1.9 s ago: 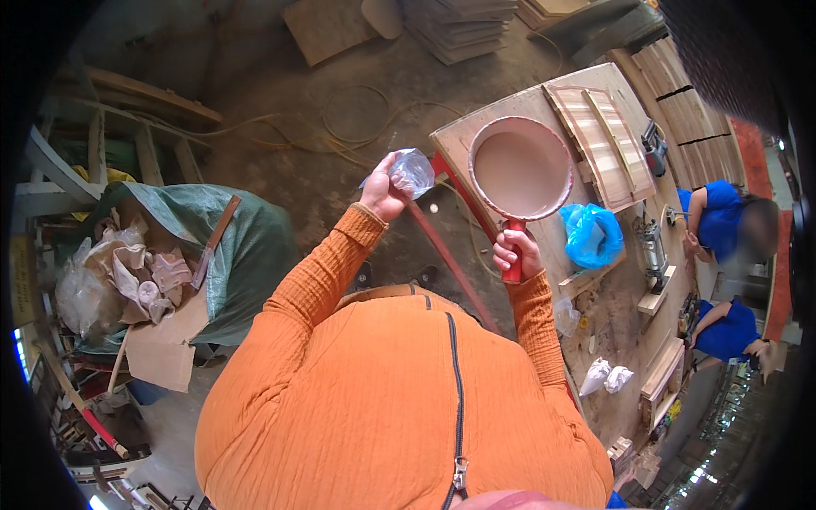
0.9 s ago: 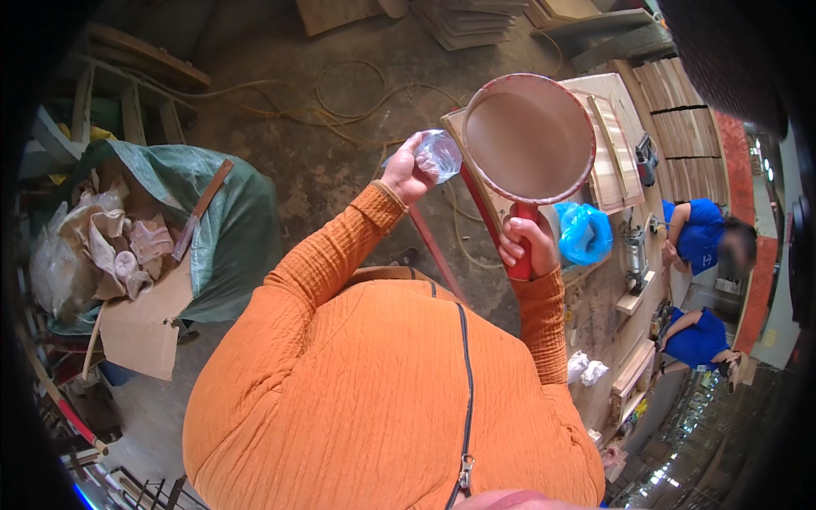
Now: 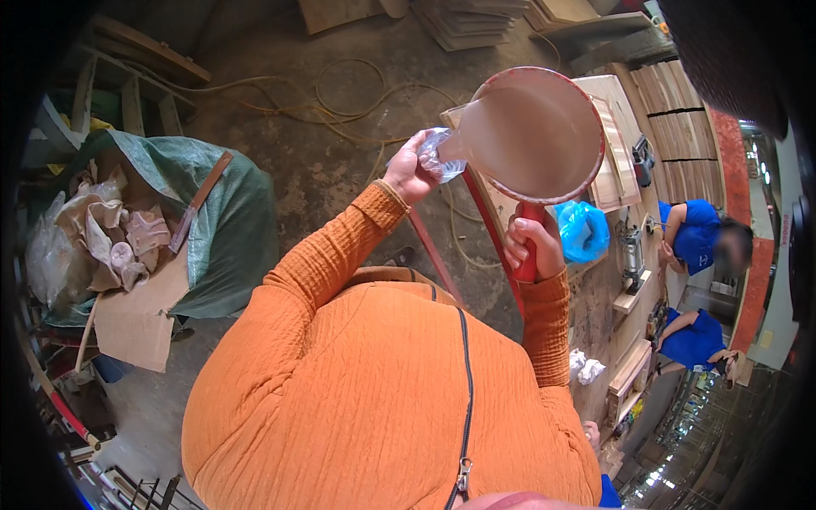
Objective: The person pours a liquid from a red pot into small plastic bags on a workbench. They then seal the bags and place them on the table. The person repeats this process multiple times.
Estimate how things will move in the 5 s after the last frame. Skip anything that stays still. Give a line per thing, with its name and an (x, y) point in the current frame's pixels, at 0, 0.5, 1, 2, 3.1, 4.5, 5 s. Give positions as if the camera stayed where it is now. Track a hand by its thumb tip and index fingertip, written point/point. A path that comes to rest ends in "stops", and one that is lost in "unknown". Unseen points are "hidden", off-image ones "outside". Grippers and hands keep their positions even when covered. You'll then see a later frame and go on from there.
red pot with handle: (532, 136) (537, 140) (541, 143) (546, 141) (550, 140) (553, 144) (553, 145)
right hand: (522, 220)/(519, 220) (525, 224)/(521, 224) (527, 228)/(524, 229) (529, 226)/(527, 229) (532, 225)/(530, 232) (533, 229)/(531, 238) (521, 230)/(516, 217)

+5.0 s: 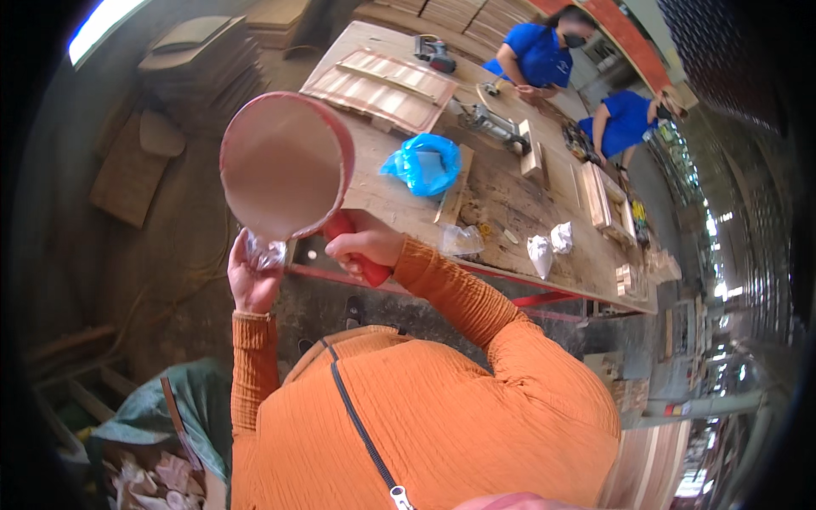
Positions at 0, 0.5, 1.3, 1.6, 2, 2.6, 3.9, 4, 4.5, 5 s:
red pot with handle: (287, 167) (296, 167) (294, 164) (298, 173) (300, 181) (297, 194) (301, 186) (299, 177) (307, 159) (306, 160)
small clear plastic bag: (265, 252) (269, 248) (269, 246) (269, 245) (266, 246) (253, 246) (291, 267) (287, 265) (287, 279) (334, 295)
left hand: (243, 234)/(255, 223) (245, 232)/(255, 223) (245, 229)/(255, 222) (245, 229)/(254, 219) (242, 230)/(251, 222) (235, 231)/(243, 220) (270, 251)/(285, 243) (265, 251)/(279, 244) (258, 273)/(271, 266) (317, 271)/(339, 276)
right hand: (330, 250)/(323, 242) (340, 244)/(347, 245) (340, 239)/(345, 240) (343, 238)/(344, 240) (345, 243)/(344, 243) (342, 254)/(354, 259) (322, 228)/(326, 229) (325, 216)/(326, 218) (332, 185)/(325, 195) (349, 280)/(344, 290)

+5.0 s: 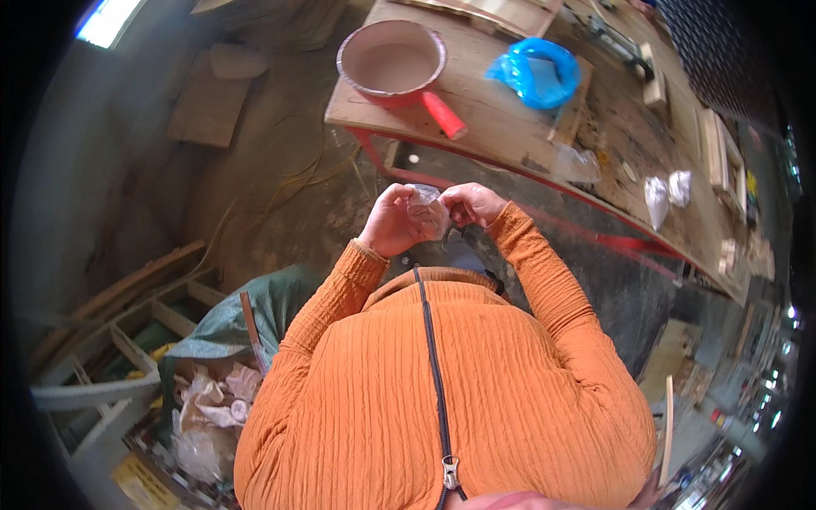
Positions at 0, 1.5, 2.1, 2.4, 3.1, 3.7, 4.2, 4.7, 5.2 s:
small clear plastic bag: (427, 213) (641, 171) (628, 163) (634, 167) (614, 155) (629, 165) (636, 171) (639, 176) (642, 181)
left hand: (407, 187)/(433, 193) (640, 147)/(640, 143) (623, 130)/(627, 131) (631, 134)/(640, 135) (609, 123)/(623, 113) (628, 134)/(641, 124) (632, 147)/(632, 145) (644, 161)/(647, 151) (641, 145)/(643, 147)
right hand: (445, 196)/(440, 206) (662, 171)/(665, 164) (668, 182)/(666, 181) (671, 400)/(661, 405) (647, 418)/(642, 424) (636, 425)/(634, 431) (663, 246)/(670, 236) (654, 171)/(648, 172) (657, 171)/(652, 168)

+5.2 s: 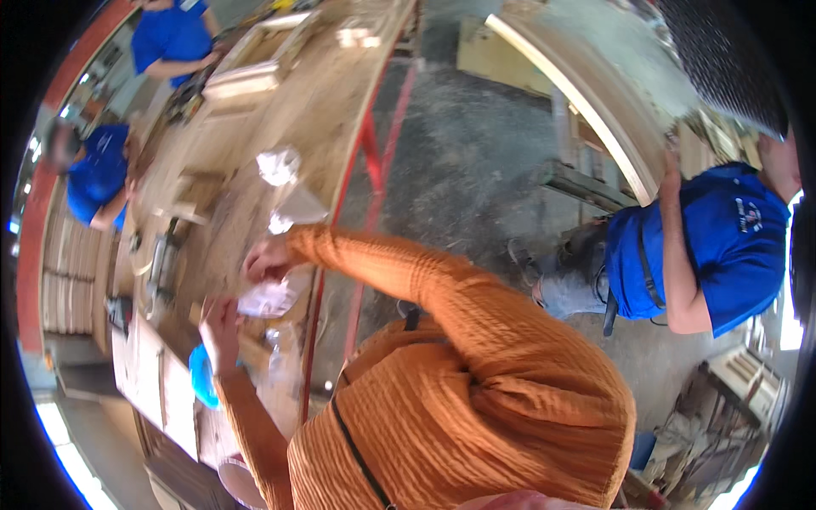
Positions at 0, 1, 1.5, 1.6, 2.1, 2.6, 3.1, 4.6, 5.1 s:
small clear plastic bag: (269, 297) (272, 297) (276, 298) (280, 294) (283, 287) (272, 308) (234, 301) (277, 284) (279, 284)
left hand: (235, 304)/(236, 301) (238, 272)/(228, 269) (274, 272)/(268, 265) (273, 266)/(270, 262) (271, 269)/(246, 267) (252, 310)/(270, 299) (209, 285)/(223, 299) (254, 291)/(253, 298) (260, 289)/(254, 281)
right hand: (251, 279)/(252, 283) (252, 289)/(251, 288) (247, 292)/(249, 291) (249, 294)/(248, 290) (252, 271)/(255, 269) (270, 304)/(277, 301) (273, 273)/(276, 275) (265, 275)/(284, 281) (246, 270)/(249, 276)

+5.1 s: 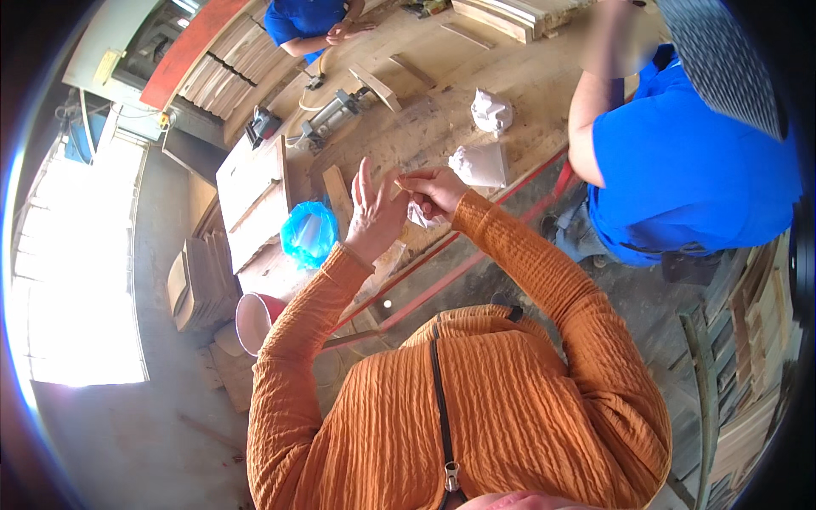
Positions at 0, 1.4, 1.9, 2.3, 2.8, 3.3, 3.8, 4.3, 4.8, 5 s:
small clear plastic bag: (423, 212) (447, 260) (411, 243) (388, 210) (377, 238) (380, 215) (416, 208) (432, 231) (403, 218) (414, 227)
left hand: (405, 203)/(405, 193) (438, 232)/(433, 235) (420, 199)/(414, 196) (382, 195)/(373, 200) (375, 211)/(370, 216) (377, 192)/(368, 194) (402, 202)/(400, 201) (419, 228)/(421, 218) (415, 228)/(405, 203) (398, 229)/(392, 212)
right hand: (405, 180)/(403, 186) (405, 144)/(428, 146) (460, 176)/(470, 174) (420, 277)/(420, 265) (406, 300)/(391, 278) (407, 255)/(392, 234) (435, 210)/(408, 192) (430, 213)/(435, 209) (403, 216)/(410, 211) (396, 232)/(388, 226)

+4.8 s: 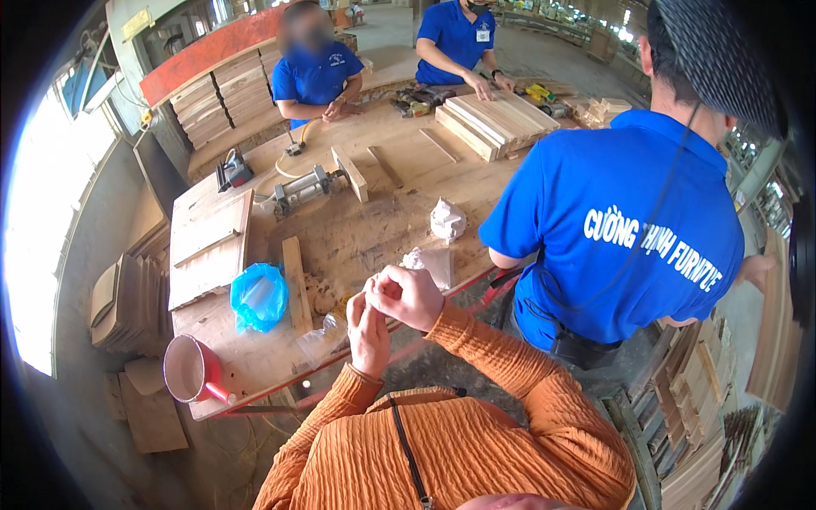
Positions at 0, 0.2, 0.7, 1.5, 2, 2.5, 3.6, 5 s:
small clear plastic bag: (371, 296) (383, 304) (422, 331) (407, 301) (397, 315) (403, 336) (385, 301) (397, 302)
left hand: (378, 306)/(374, 283) (367, 304)/(366, 287) (406, 306)/(419, 300) (391, 284)/(393, 276) (382, 280)/(391, 276) (381, 286)/(387, 276) (360, 284)/(375, 279) (393, 291)/(381, 287)
right hand: (375, 293)/(380, 290) (371, 304)/(365, 299) (409, 294)/(400, 301) (407, 261)/(425, 270) (402, 291)/(410, 294) (389, 298)/(402, 293) (402, 346)/(409, 290) (431, 308)/(429, 310)

